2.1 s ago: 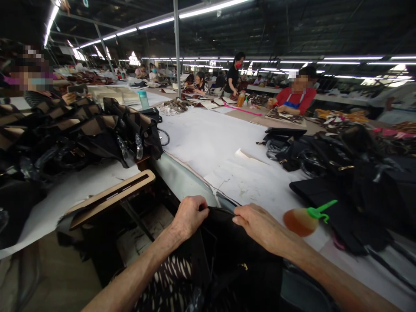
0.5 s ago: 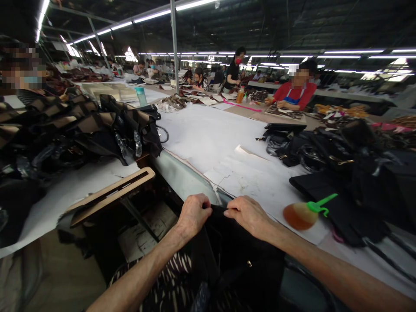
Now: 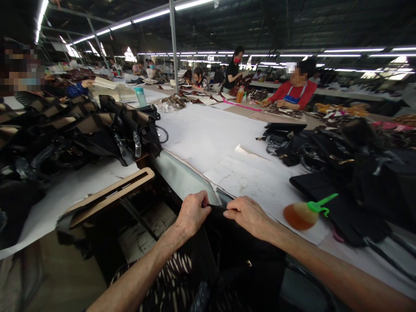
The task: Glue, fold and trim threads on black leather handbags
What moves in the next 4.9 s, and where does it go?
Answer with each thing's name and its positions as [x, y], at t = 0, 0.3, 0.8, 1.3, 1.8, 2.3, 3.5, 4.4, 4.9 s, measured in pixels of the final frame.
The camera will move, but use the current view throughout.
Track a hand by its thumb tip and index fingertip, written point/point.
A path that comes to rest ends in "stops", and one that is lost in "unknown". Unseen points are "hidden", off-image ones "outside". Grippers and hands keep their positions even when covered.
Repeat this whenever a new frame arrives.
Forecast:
black leather handbag: [242, 260] [244, 261] [244, 257] [211, 265] [193, 252] [210, 260] [214, 269] [215, 270] [217, 274]
left hand: [207, 209]/[206, 209] [211, 210]/[212, 203] [210, 205]/[204, 189] [178, 243]/[179, 213] [173, 219]/[179, 213] [207, 218]/[209, 201] [217, 214]/[219, 217] [196, 238]/[205, 215] [214, 230]/[220, 227]
right hand: [227, 213]/[237, 223] [228, 215]/[233, 220] [218, 209]/[223, 216] [208, 206]/[212, 213] [219, 204]/[226, 209] [227, 214]/[235, 220] [228, 222]/[235, 224] [229, 222]/[242, 230] [230, 223]/[244, 233]

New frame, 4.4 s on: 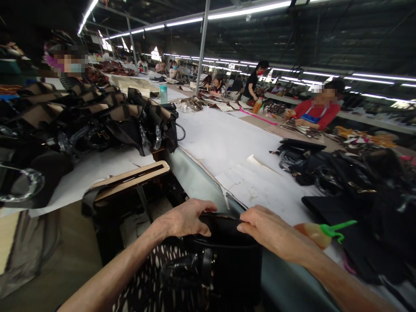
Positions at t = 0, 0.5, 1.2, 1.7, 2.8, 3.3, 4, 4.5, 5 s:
black leather handbag: [224, 267] [225, 272] [226, 275] [223, 277] [220, 264] [221, 268] [258, 301] outside [263, 308]
left hand: [209, 233]/[218, 215] [226, 230]/[231, 228] [231, 224]/[231, 231] [224, 232]/[229, 225] [217, 216]/[214, 223] [221, 218]/[215, 229] [244, 245]/[238, 255] [245, 255]/[234, 259] [241, 251]/[233, 258]
right hand: [241, 225]/[253, 235] [243, 227]/[256, 238] [242, 228]/[252, 239] [242, 230]/[242, 234] [233, 219]/[239, 226] [236, 218]/[249, 227] [262, 245]/[269, 258] [264, 256]/[264, 263] [270, 256]/[279, 273]

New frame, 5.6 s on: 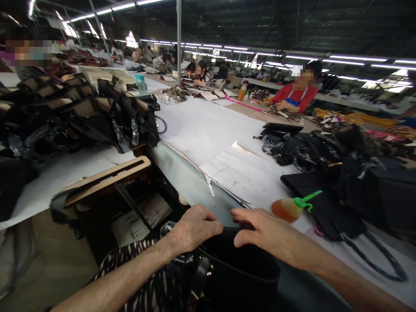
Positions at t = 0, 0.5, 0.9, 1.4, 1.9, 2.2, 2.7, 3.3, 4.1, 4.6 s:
black leather handbag: [235, 277] [233, 270] [230, 270] [232, 270] [228, 264] [228, 262] [226, 263] [225, 261] [224, 264] [224, 264]
left hand: [219, 230]/[210, 236] [199, 212]/[204, 216] [207, 220]/[208, 226] [211, 216]/[205, 229] [190, 204]/[196, 220] [198, 220]/[201, 223] [198, 223]/[202, 225] [188, 225]/[196, 217] [197, 220]/[203, 225] [198, 217]/[197, 229]
right hand: [236, 239]/[245, 236] [230, 234]/[241, 237] [225, 230]/[235, 236] [220, 229]/[228, 229] [215, 222]/[228, 226] [214, 221]/[227, 224] [207, 229]/[219, 231] [207, 221]/[220, 223] [204, 224]/[218, 226] [229, 224]/[235, 227]

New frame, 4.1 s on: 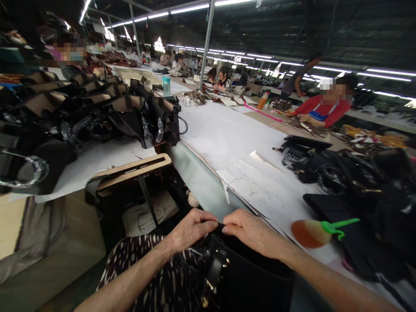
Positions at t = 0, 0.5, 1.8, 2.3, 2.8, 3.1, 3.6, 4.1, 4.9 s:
black leather handbag: [247, 277] [245, 278] [223, 221] [217, 254] [230, 271] [223, 265] [236, 257] stops
left hand: [219, 225]/[223, 232] [220, 222]/[217, 235] [187, 202]/[188, 183] [194, 226]/[204, 223] [199, 223]/[213, 224] [202, 221]/[214, 222] [222, 221]/[237, 211] [235, 219]/[232, 221] [231, 212]/[229, 221]
right hand: [226, 231]/[241, 236] [252, 236]/[258, 241] [255, 219]/[241, 209] [237, 254]/[228, 252] [288, 283]/[277, 253] [254, 244]/[253, 244] [263, 233]/[266, 240] [262, 233]/[270, 241] [259, 221]/[252, 219]

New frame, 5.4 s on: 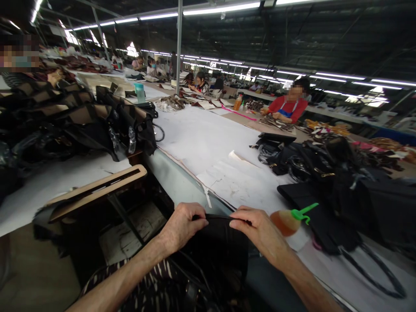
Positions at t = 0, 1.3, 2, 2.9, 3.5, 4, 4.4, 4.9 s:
black leather handbag: [213, 264] [206, 270] [218, 267] [221, 266] [222, 265] [222, 266] [220, 267] [218, 268]
left hand: [206, 222]/[205, 229] [204, 221]/[206, 226] [197, 234]/[199, 212] [194, 228]/[192, 234] [200, 235]/[210, 218] [204, 220]/[203, 225] [204, 218]/[202, 220] [202, 227]/[203, 225]
right hand: [232, 220]/[232, 230] [215, 220]/[219, 228] [224, 222]/[238, 226] [229, 221]/[243, 230] [229, 218]/[239, 231] [228, 219]/[239, 233] [226, 223]/[222, 218] [228, 222]/[227, 227]

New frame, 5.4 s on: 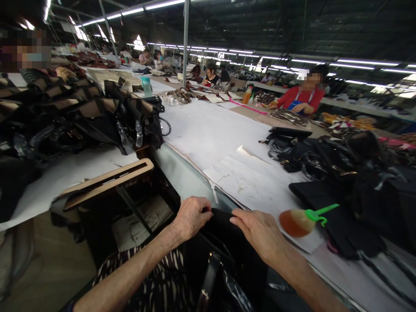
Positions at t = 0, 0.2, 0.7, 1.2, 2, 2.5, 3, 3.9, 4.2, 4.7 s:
black leather handbag: [226, 264] [227, 265] [226, 266] [225, 266] [228, 267] [230, 264] [228, 265] [239, 269] [241, 271] [244, 272]
left hand: [210, 215]/[210, 218] [209, 213]/[210, 217] [208, 214]/[209, 219] [208, 216]/[210, 219] [211, 217]/[212, 220] [192, 235]/[198, 206] [196, 213]/[208, 207] [215, 214]/[214, 216] stops
right hand: [234, 219]/[239, 227] [236, 219]/[234, 223] [229, 217]/[235, 229] [227, 218]/[235, 229] [218, 215]/[221, 224] [221, 211]/[224, 220] [232, 217]/[238, 228] [234, 218]/[240, 229] [233, 217]/[242, 229] [231, 221]/[237, 227]

